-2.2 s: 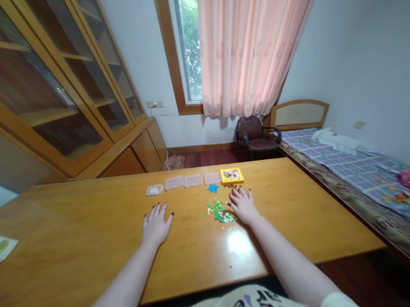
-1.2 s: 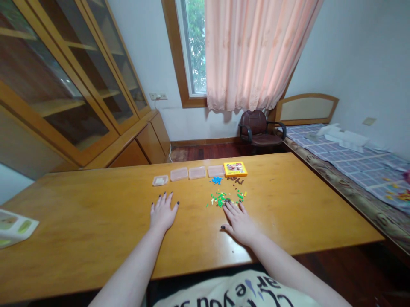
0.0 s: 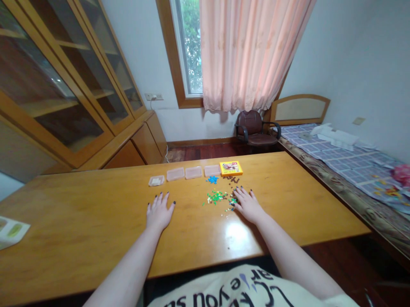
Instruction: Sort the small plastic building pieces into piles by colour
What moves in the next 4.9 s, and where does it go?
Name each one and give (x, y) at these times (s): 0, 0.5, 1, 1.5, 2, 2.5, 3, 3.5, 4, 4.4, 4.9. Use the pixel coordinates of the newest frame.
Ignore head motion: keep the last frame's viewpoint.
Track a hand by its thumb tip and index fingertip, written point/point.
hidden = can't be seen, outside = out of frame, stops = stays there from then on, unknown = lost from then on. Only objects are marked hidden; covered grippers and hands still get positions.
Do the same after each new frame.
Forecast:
right hand: (233, 203)/(234, 191) (234, 207)/(236, 194) (236, 196)/(236, 186) (237, 203)/(236, 194) (239, 203)/(238, 195) (238, 195)/(237, 187) (234, 194)/(233, 185) (231, 203)/(230, 192) (234, 204)/(232, 195) (229, 204)/(228, 194) (230, 204)/(228, 193)

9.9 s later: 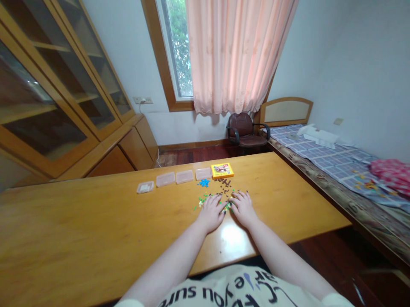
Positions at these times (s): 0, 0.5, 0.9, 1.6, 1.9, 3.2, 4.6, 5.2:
pile of green, white and yellow plastic pieces: (218, 204) (218, 204) (217, 204) (223, 205) (223, 205) (210, 201) (199, 208) (195, 201)
left hand: (223, 212)/(227, 203) (223, 212)/(226, 202) (223, 208)/(223, 198) (224, 194)/(225, 186) (218, 192)/(216, 184) (208, 203)/(208, 193) (201, 212)/(191, 199) (199, 208)/(197, 196)
right hand: (232, 203)/(229, 201) (231, 205)/(228, 201) (228, 205)/(226, 196) (226, 192)/(225, 186) (234, 193)/(233, 187) (209, 210)/(211, 193) (210, 207)/(207, 199) (190, 209)/(191, 196)

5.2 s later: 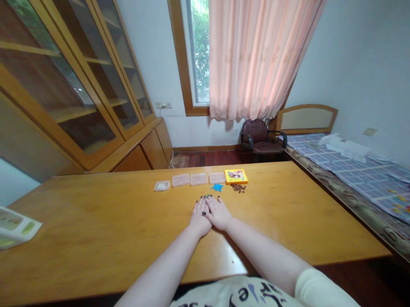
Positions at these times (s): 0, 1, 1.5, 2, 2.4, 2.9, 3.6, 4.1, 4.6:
pile of green, white and yellow plastic pieces: (208, 205) (198, 200) stops
left hand: (211, 212)/(209, 199) (185, 190)/(187, 187) (188, 196)/(192, 189) (201, 229)/(208, 224) (194, 278)/(209, 271) (224, 262)/(227, 234) (203, 252)/(204, 226) (205, 219)/(203, 203) (199, 218)/(206, 210)
right hand: (203, 212)/(204, 199) (206, 188)/(202, 188) (208, 192)/(205, 192) (214, 185)/(211, 188) (234, 187)/(231, 189) (241, 184)/(236, 187) (232, 239)/(234, 218) (205, 218)/(208, 200) (217, 215)/(214, 204)

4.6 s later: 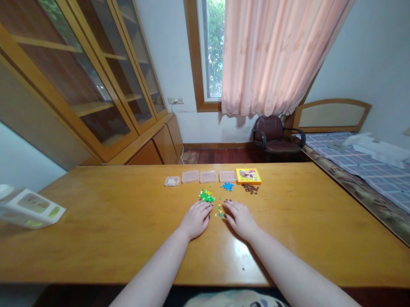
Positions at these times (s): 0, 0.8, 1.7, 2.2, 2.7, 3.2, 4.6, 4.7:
left hand: (207, 217)/(215, 209) (209, 211)/(211, 203) (194, 194)/(199, 191) (195, 193)/(201, 189) (196, 196)/(203, 192) stops
right hand: (227, 215)/(224, 204) (218, 210)/(213, 203) (215, 193)/(214, 187) (214, 192)/(212, 189) (218, 189)/(219, 195) (215, 193)/(215, 198) (208, 197)/(208, 189) (211, 194)/(210, 189)

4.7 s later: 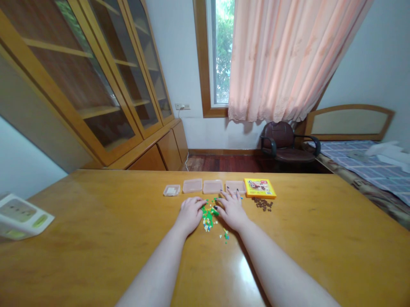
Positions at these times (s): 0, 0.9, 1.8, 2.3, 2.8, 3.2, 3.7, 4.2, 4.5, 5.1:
left hand: (200, 210)/(208, 203) (196, 211)/(201, 214) (194, 208)/(200, 209) (196, 209)/(203, 205) (192, 213)/(198, 214) (192, 215)/(196, 215) (199, 213)/(200, 214) (203, 209)/(207, 206) (201, 208)/(207, 206) (192, 210)/(198, 213)
right hand: (216, 208)/(215, 202) (219, 204)/(217, 206) (219, 204)/(219, 209) (219, 205)/(219, 210) (220, 209)/(216, 209) (219, 208)/(216, 209) (216, 214)/(216, 218) (218, 206)/(217, 211) (223, 202)/(219, 203) (217, 212)/(212, 205)

